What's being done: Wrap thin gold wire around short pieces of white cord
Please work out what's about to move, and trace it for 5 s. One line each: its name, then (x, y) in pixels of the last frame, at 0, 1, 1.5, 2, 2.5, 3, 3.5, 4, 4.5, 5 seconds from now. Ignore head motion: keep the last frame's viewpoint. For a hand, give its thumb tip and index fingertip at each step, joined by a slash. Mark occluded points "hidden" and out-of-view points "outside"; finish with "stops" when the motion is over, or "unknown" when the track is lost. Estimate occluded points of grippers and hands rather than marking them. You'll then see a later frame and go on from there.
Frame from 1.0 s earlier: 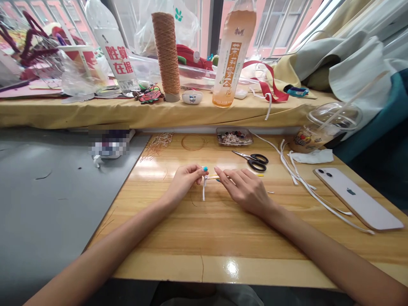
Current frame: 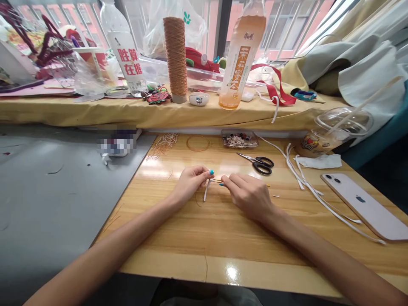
short white cord piece with gold wire: (207, 189) (218, 177) (222, 177) (216, 171) (220, 178) (219, 178) (223, 169) (211, 173) (211, 175) (213, 177)
yellow tweezers: (236, 183) (240, 179) (239, 182) (235, 184) (238, 184) (244, 190) (244, 178) (241, 178) (249, 179) (249, 180)
left hand: (213, 172)/(210, 181) (216, 169)/(218, 170) (220, 177)/(222, 178) (216, 169)/(215, 171) (223, 179)/(224, 172) (220, 182)/(224, 171) (218, 174)/(218, 182) (215, 171)/(214, 181) stops
right hand: (226, 182)/(224, 182) (222, 179)/(215, 183) (225, 179)/(223, 187) (224, 183)/(223, 191) (222, 187)/(225, 196) (226, 184)/(230, 194) (228, 177)/(232, 185) (229, 184)/(224, 177) (236, 183)/(227, 178) (235, 184)/(224, 181)

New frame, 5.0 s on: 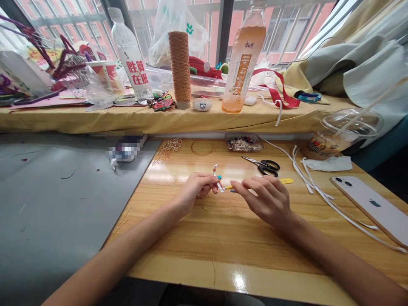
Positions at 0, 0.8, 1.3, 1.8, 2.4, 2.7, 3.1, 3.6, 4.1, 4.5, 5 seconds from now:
short white cord piece with gold wire: (219, 181) (223, 187) (229, 194) (221, 178) (216, 183) (214, 189) stops
yellow tweezers: (255, 184) (237, 200) (244, 199) (248, 187) (246, 189) (242, 192) (240, 194) (242, 191) (238, 192) (239, 190) (236, 193)
left hand: (220, 178)/(220, 187) (222, 187)/(227, 194) (226, 191)/(229, 193) (223, 180)/(222, 190) (216, 174)/(221, 173) (214, 175)/(217, 177) (215, 174)/(217, 176) (214, 174)/(217, 176) (214, 173)/(218, 176) (216, 175)/(219, 178) (216, 176)/(219, 179)
right hand: (240, 188)/(230, 185) (230, 195)/(241, 208) (233, 190)/(239, 204) (237, 188)/(232, 187) (235, 192)/(228, 189) (229, 199)/(225, 197) (228, 195)/(226, 197) (232, 195)/(223, 195) (228, 195)/(223, 190) (232, 191)/(226, 190) (232, 193)/(224, 190)

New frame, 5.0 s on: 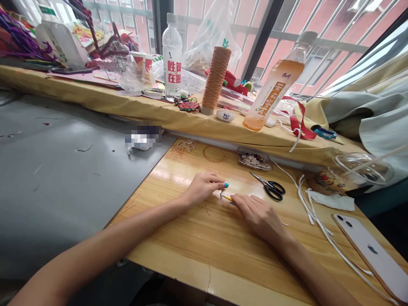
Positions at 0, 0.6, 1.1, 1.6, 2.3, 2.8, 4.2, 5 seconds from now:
short white cord piece with gold wire: (221, 194) (224, 194) (222, 196) (223, 197) (228, 192) hidden (225, 200) (227, 204)
yellow tweezers: (244, 206) (246, 200) (244, 201) (244, 203) (248, 197) (256, 187) (265, 183) (264, 204)
left hand: (227, 185)/(228, 188) (227, 185)/(228, 188) (227, 186)/(227, 189) (227, 187)/(227, 190) (227, 181)/(234, 181) (225, 180)/(220, 180) (221, 197)/(227, 196) (223, 200)/(227, 202)
right hand: (240, 204)/(232, 200) (242, 203)/(234, 196) (242, 199)/(234, 196) (240, 204)/(231, 197) (244, 197)/(233, 192) (251, 188)/(246, 181) (260, 187)/(260, 182) (237, 204)/(239, 205)

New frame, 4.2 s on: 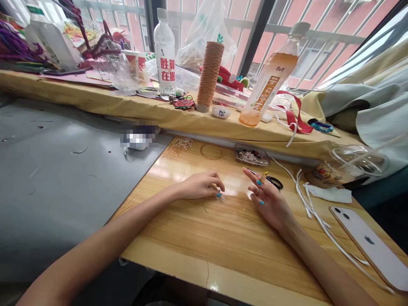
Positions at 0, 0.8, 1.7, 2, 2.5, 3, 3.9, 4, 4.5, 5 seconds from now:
yellow tweezers: (261, 178) (261, 200) (260, 203) (260, 205) (259, 200) (258, 201) (259, 209) (260, 207) (260, 204) (265, 202)
left hand: (219, 194)/(224, 193) (221, 197)/(224, 199) (224, 199)/(225, 198) (222, 198)/(227, 199) (221, 197)/(226, 200) (221, 196)/(227, 201) (224, 200)/(226, 195) (225, 199)/(227, 195) (226, 199)/(227, 198) (225, 197)/(228, 194)
right hand: (257, 183)/(256, 178) (234, 200)/(236, 201) (235, 193)/(232, 191) (235, 194)/(230, 192) (235, 191)/(228, 188) (234, 192)/(228, 187) (235, 194)/(229, 192) (236, 193)/(230, 191) (236, 193)/(231, 189) (240, 189)/(237, 185)

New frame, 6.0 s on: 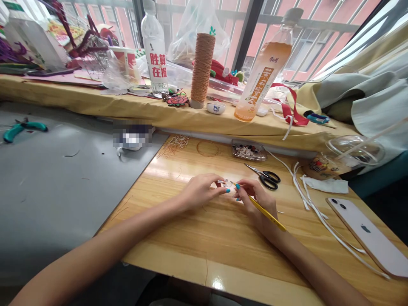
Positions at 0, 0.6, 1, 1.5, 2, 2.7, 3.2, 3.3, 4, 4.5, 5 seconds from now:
yellow tweezers: (260, 208) (259, 209) (259, 210) (255, 212) (253, 214) (247, 207) (258, 198) (260, 199) (258, 198) (259, 199) (256, 200)
left hand: (227, 190)/(227, 183) (222, 184)/(225, 188) (222, 185)/(226, 186) (221, 189)/(226, 191) (221, 188)/(223, 194) (221, 187)/(221, 197) (222, 188)/(227, 191) (222, 188)/(228, 190) (220, 185)/(226, 187) (221, 187)/(227, 188) (222, 188)/(227, 190)
right hand: (239, 189)/(238, 185) (238, 189)/(239, 182) (238, 187)/(239, 182) (233, 192)/(231, 188) (232, 194)/(228, 190) (232, 193)/(226, 181) (235, 189)/(227, 185) (234, 189)/(227, 186) (234, 189)/(227, 186) (232, 189)/(226, 186) (230, 190)/(227, 192)

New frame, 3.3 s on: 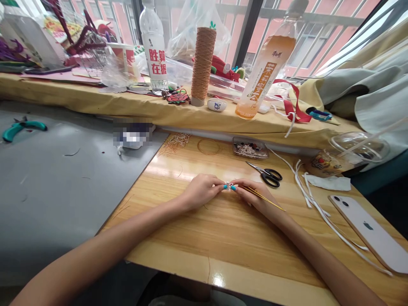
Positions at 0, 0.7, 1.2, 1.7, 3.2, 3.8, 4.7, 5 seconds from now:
short white cord piece with gold wire: (229, 185) (229, 184) (229, 184) (228, 186) (225, 192) stops
right hand: (236, 187)/(228, 184) (236, 187)/(229, 185) (234, 187)/(228, 185) (232, 188)/(229, 190) (239, 184)/(236, 180) (237, 187)/(234, 183) stops

